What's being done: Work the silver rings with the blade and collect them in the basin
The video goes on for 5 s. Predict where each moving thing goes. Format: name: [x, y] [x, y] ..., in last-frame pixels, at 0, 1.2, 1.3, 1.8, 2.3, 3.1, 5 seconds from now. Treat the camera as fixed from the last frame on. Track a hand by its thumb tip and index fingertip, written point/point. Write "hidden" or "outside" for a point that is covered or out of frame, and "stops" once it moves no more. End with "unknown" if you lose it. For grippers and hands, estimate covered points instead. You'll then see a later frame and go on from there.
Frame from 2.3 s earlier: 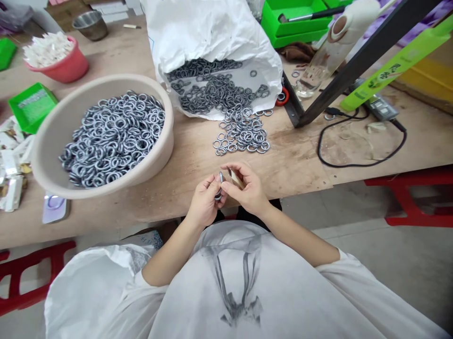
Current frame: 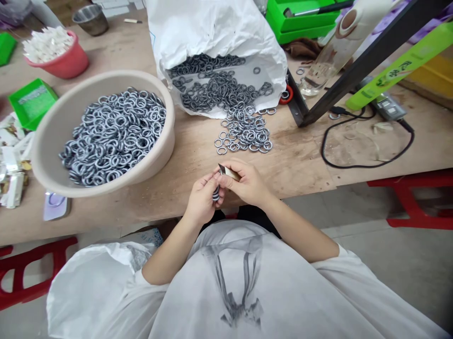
small blade with white handle: [226, 171] [222, 150] [228, 153] [231, 168] [232, 167] [223, 175] [238, 162]
bunch of silver rings: [216, 194] [204, 193] [200, 189] [215, 194] [213, 199] [211, 204] [157, 174]
silver ring: hidden hidden [219, 162] [219, 178] [219, 183] hidden hidden
left hand: [223, 172]/[220, 184] [210, 180]/[211, 175] [205, 176]/[207, 177] [223, 175]/[218, 184] [221, 178]/[218, 191] [220, 184]/[218, 195] [163, 166]/[166, 173]
right hand: [218, 176]/[216, 172] [221, 155]/[221, 152] [217, 156]/[219, 162] [221, 173]/[215, 173] [223, 173]/[226, 178] [212, 179]/[217, 175] [236, 163]/[243, 178]

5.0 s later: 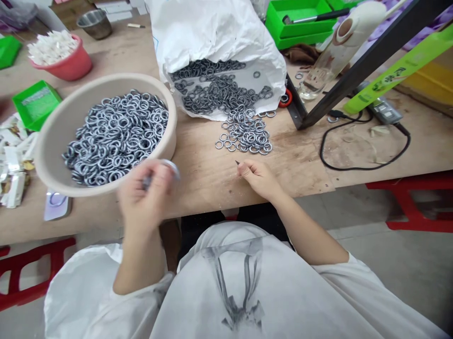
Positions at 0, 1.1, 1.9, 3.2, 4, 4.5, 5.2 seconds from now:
small blade with white handle: [239, 164] [244, 168] [227, 187] [232, 162] [225, 182] [227, 146] [226, 172]
silver ring: hidden [230, 175] [222, 180] hidden hidden hidden hidden
bunch of silver rings: hidden hidden hidden [223, 175] [217, 188] [211, 186] [216, 193]
left hand: [165, 167]/[167, 174] [228, 166]/[228, 172] [221, 166]/[220, 188] [226, 170]/[225, 185] [217, 166]/[216, 196] [218, 178]/[220, 177] [221, 172]/[219, 186]
right hand: [236, 165]/[243, 179] [233, 172]/[233, 172] [226, 189]/[230, 195] [219, 167]/[223, 175] [220, 185]/[235, 193] [228, 151]/[230, 149] [221, 175]/[215, 170]

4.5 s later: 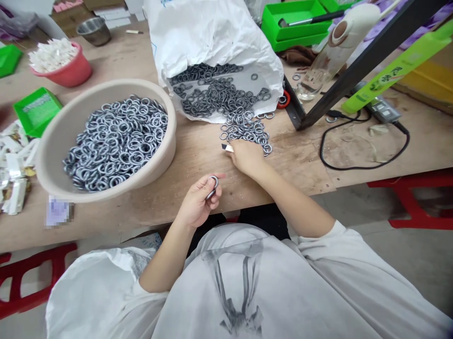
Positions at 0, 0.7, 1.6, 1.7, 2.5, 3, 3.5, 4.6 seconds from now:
small blade with white handle: [227, 148] [226, 174] [224, 187] [224, 187] [249, 147] [234, 185] [240, 171] [240, 156]
bunch of silver rings: [212, 188] [217, 195] [216, 195] [216, 195] [208, 189] [220, 196] [219, 199] [211, 178]
silver ring: hidden hidden hidden hidden [237, 153] [222, 181] [222, 183] hidden
left hand: [218, 180]/[221, 179] [222, 174]/[220, 188] [223, 175]/[217, 191] [223, 175]/[217, 190] [214, 174]/[215, 179] [223, 174]/[220, 187] [223, 174]/[222, 191] [215, 172]/[215, 169]
right hand: [228, 153]/[230, 150] [222, 177]/[215, 173] [220, 189]/[235, 197] [220, 191]/[235, 198] [237, 150]/[238, 153] [219, 190]/[222, 180] [226, 178]/[229, 181] [236, 160]/[237, 163]

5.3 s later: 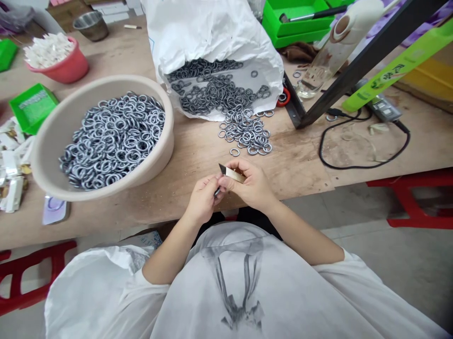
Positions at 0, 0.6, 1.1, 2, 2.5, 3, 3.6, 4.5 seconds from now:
small blade with white handle: [230, 172] [223, 180] [224, 184] [232, 163] [229, 165] [221, 182] [219, 137] [228, 162]
bunch of silver rings: [217, 192] [216, 191] [216, 191] [212, 187] [219, 192] [214, 193] [200, 189] [215, 196]
silver ring: [225, 167] [217, 176] [218, 177] hidden hidden hidden hidden hidden
silver ring: [234, 152] [234, 152] [234, 152] [228, 177] [221, 181] [216, 177] hidden hidden
left hand: [226, 173]/[220, 189] [218, 168]/[216, 188] [217, 169]/[216, 188] [216, 169]/[217, 178] [222, 169]/[219, 187] [219, 170]/[216, 188] [206, 176]/[206, 176] [221, 174]/[220, 189]
right hand: [218, 176]/[223, 173] [218, 183]/[228, 192] [217, 186]/[229, 195] [227, 168]/[230, 176] [219, 170]/[222, 172] [216, 184]/[228, 192] [221, 138]/[221, 136] [222, 168]/[223, 176]

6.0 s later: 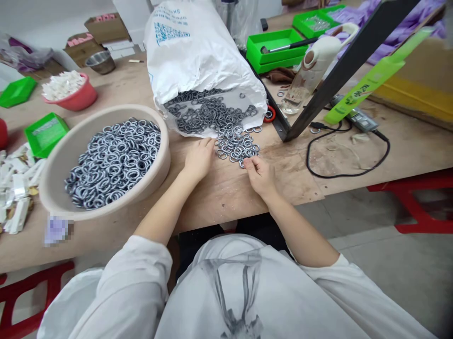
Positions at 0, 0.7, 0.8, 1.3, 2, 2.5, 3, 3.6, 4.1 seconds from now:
small blade with white handle: [253, 164] [231, 192] [235, 188] [219, 200] [216, 163] [214, 195] [223, 157] [221, 176] [217, 191]
silver ring: hidden [220, 191] [221, 199] [214, 195] [196, 190] hidden hidden hidden hidden
silver ring: hidden [218, 157] [218, 157] [218, 157] [212, 174] [203, 191] [208, 200] hidden hidden
silver ring: hidden hidden hidden hidden hidden [220, 158] [218, 174] [217, 195] [207, 192]
left hand: [213, 152]/[217, 146] [217, 184]/[220, 198] [218, 187]/[219, 202] [214, 185]/[212, 200] [197, 183]/[201, 183] [205, 181]/[206, 198] [212, 193]/[213, 206] [217, 187]/[217, 199] [209, 182]/[208, 201]
right hand: [245, 158]/[245, 170] [216, 194]/[218, 188] [219, 190]/[223, 192] [211, 206]/[227, 210] [213, 168]/[215, 171] [210, 195]/[220, 202] [221, 163]/[224, 159] [213, 184]/[216, 189] [213, 193]/[219, 197]

